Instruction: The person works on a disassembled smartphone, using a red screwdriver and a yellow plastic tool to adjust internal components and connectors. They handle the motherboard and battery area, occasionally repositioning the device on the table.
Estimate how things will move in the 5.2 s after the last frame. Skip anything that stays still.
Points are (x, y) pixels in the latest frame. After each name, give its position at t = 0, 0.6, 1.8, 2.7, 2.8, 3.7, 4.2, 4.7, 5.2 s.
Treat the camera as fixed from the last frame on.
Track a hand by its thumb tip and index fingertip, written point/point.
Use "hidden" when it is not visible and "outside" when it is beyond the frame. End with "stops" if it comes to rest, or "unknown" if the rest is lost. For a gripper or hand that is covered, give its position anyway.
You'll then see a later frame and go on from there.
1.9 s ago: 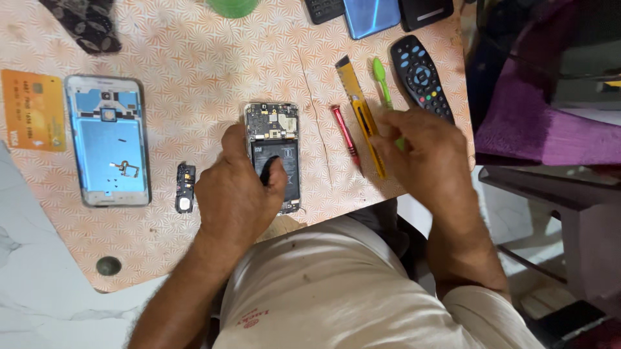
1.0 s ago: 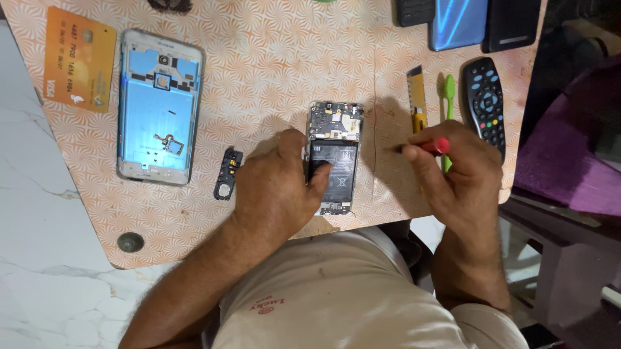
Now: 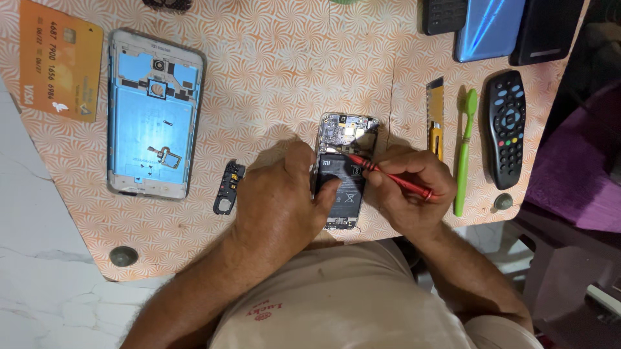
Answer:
opened smartphone with exposed battery and motherboard: (344, 172) (344, 172) (341, 168) (347, 168) (349, 168) (349, 170) (349, 167) (372, 190) (373, 210)
red precision screwdriver: (386, 175) (383, 174) (400, 177) (429, 171) stops
yellow plastic utility knife: (437, 142) (437, 142) (437, 142) (447, 151) (449, 151) (436, 157) (374, 135) (428, 128) (440, 127)
left hand: (336, 186)/(308, 166) (336, 186)/(309, 167) (335, 180)/(309, 158) (339, 178)/(314, 155) (339, 178)/(315, 153) (343, 180)/(315, 155) (360, 224)/(322, 162) (376, 227)/(334, 153) (376, 260)/(419, 188)
right hand: (374, 172)/(390, 168) (369, 172)/(385, 168) (389, 176)/(405, 170) (440, 170)/(466, 147) (443, 164)/(461, 151) (428, 158)/(433, 142) (373, 147)/(382, 97) (390, 161)/(390, 138) (397, 164)/(396, 138)

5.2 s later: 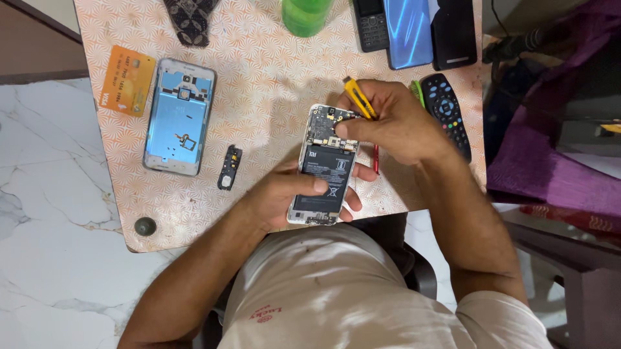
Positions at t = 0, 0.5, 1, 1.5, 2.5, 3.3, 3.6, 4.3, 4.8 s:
opened smartphone with exposed battery and motherboard: (325, 166) (319, 148) (345, 133) (330, 151) (318, 167) (315, 163) (313, 161) stops
yellow plastic utility knife: (365, 105) (381, 107) (387, 119) (404, 114) (410, 144) (389, 181) (357, 164) (337, 174) (334, 173)
left hand: (322, 183)/(357, 147) (321, 168)/(335, 136) (338, 168)/(338, 124) (324, 163)/(346, 142) (314, 159)/(320, 128) (303, 162)/(315, 125) (300, 163)/(307, 121) (296, 165)/(306, 122) (296, 167)/(306, 122)
right hand: (339, 132)/(336, 116) (375, 109)/(365, 100) (370, 139)/(363, 125) (381, 127)/(382, 108) (396, 147)/(391, 132) (361, 178)/(372, 170) (333, 161)/(341, 152) (323, 168)/(333, 157) (320, 170)/(332, 159)

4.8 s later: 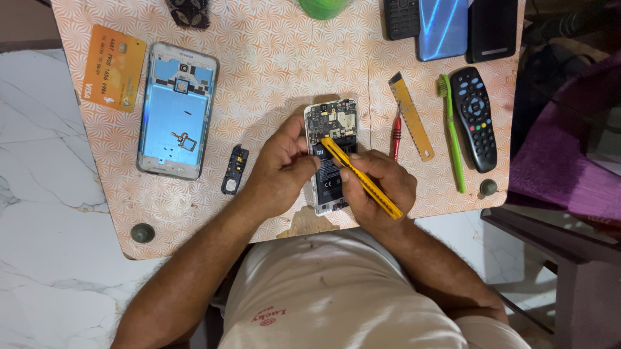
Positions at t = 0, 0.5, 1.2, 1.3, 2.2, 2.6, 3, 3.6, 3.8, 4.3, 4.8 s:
opened smartphone with exposed battery and motherboard: (332, 157) (331, 158) (330, 158) (329, 158) (329, 158) (330, 158) (333, 160) (332, 158) (333, 158) (326, 151) (319, 143)
yellow plastic utility knife: (362, 177) (359, 177) (358, 178) (358, 177) (357, 177) (370, 176) (379, 176) (360, 184) (360, 183) (364, 174) (358, 151)
left hand: (316, 163)/(330, 112) (316, 163)/(330, 119) (315, 164)/(330, 118) (315, 164)/(329, 116) (314, 163)/(327, 115) (312, 165)/(326, 117) (316, 165)/(331, 123) (314, 166)/(331, 125) (314, 166)/(331, 123) (313, 158)/(323, 115) (300, 149)/(308, 111)
right hand: (344, 169)/(359, 158) (342, 170)/(357, 160) (342, 169)/(357, 160) (342, 169)/(357, 160) (341, 169)/(356, 159) (352, 168)/(362, 157) (362, 169)/(371, 159) (344, 174)/(357, 169) (344, 173)/(357, 168) (355, 168)/(362, 161) (367, 160)/(359, 139)

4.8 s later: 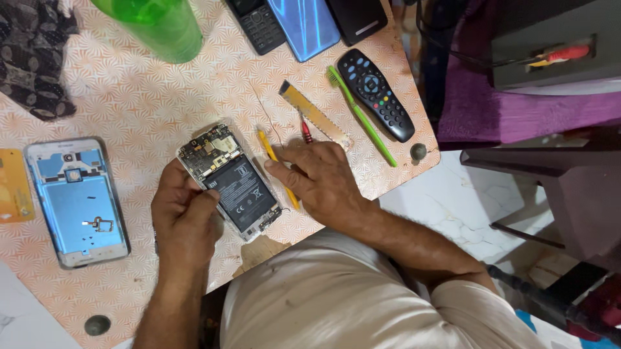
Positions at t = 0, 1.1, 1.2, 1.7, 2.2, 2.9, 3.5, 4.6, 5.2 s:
opened smartphone with exposed battery and motherboard: (230, 181) (236, 189) (233, 190) (237, 192) (240, 197) stops
red precision screwdriver: (307, 133) (331, 203) (350, 245) outside (227, 120) stops
yellow plastic utility knife: (278, 170) (294, 175) stops
left hand: (213, 194)/(206, 155) (217, 201)/(212, 158) (216, 202)/(208, 159) (220, 204)/(212, 152) (224, 204)/(227, 166) (224, 206)/(232, 170) stops
right hand: (285, 178)/(266, 164) (324, 215)/(318, 179) (333, 272)/(328, 234) outside/(330, 340) (215, 136)/(211, 100) (212, 138)/(210, 109) (215, 136)/(210, 105) stops

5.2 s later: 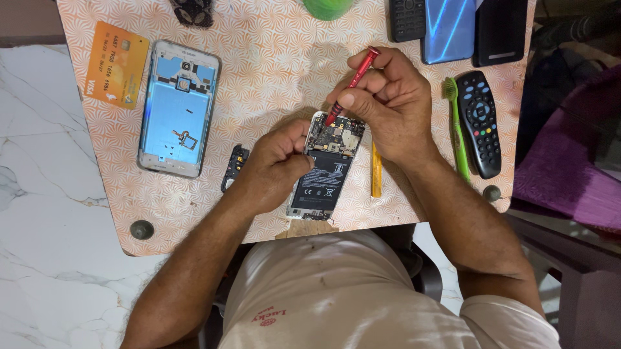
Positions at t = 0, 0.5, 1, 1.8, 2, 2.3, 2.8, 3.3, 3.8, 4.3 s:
opened smartphone with exposed battery and motherboard: (325, 167) (326, 168) (326, 168) (326, 167) (325, 167) (326, 167) (326, 167) (325, 166) (327, 150) (307, 117)
red precision screwdriver: (350, 89) (350, 89) (350, 89) (349, 88) (349, 88) (349, 88) (349, 87) (349, 85) (403, 79) (339, 136)
left hand: (308, 165)/(332, 138) (309, 166)/(333, 138) (309, 166)/(334, 135) (310, 165)/(334, 136) (309, 165)/(334, 135) (310, 166)/(334, 136) (310, 165)/(333, 136) (310, 163)/(333, 134) (308, 149)/(322, 115) (292, 150)/(282, 96)
right hand: (344, 94)/(354, 65) (345, 93)/(353, 65) (345, 94)/(354, 65) (344, 92)/(354, 62) (344, 93)/(354, 63) (343, 92)/(353, 63) (344, 92)/(353, 61) (344, 92)/(354, 60) (375, 89)/(378, 69) (314, 174)/(319, 99)

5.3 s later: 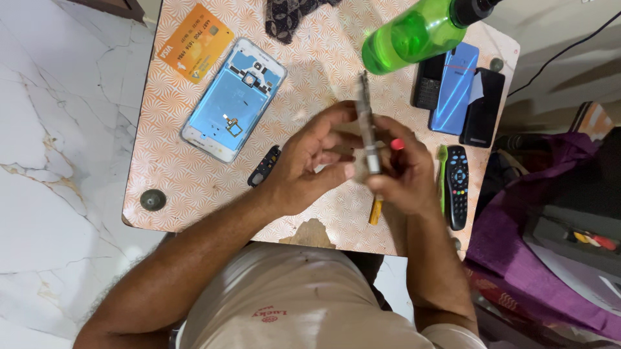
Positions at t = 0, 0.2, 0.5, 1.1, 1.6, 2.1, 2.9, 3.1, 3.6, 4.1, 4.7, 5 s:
opened smartphone with exposed battery and motherboard: (368, 126) (343, 134) (345, 158) (346, 142) (393, 197) (370, 156) (357, 144) stops
red precision screwdriver: (396, 146) (365, 160) (444, 169) (397, 156) (442, 149) (424, 153) (397, 160) (395, 160) (392, 160) stops
left hand: (348, 170)/(354, 110) (347, 165)/(342, 122) (344, 175)/(349, 144) (336, 153)/(340, 140) (358, 218)/(376, 174) (349, 192)/(364, 131) (340, 176)/(350, 119) (339, 176)/(350, 120) (340, 177)/(353, 121) (342, 179)/(355, 124) stops
right hand: (370, 181)/(375, 121) (335, 186)/(358, 126) (436, 170)/(415, 154) (367, 178)/(373, 157) (408, 184)/(408, 157) (480, 135)/(470, 128) (394, 163)/(393, 159) (393, 161)/(390, 159) (390, 161)/(387, 157) (390, 162)/(388, 157) (386, 163)/(387, 158) (385, 164)/(386, 158)

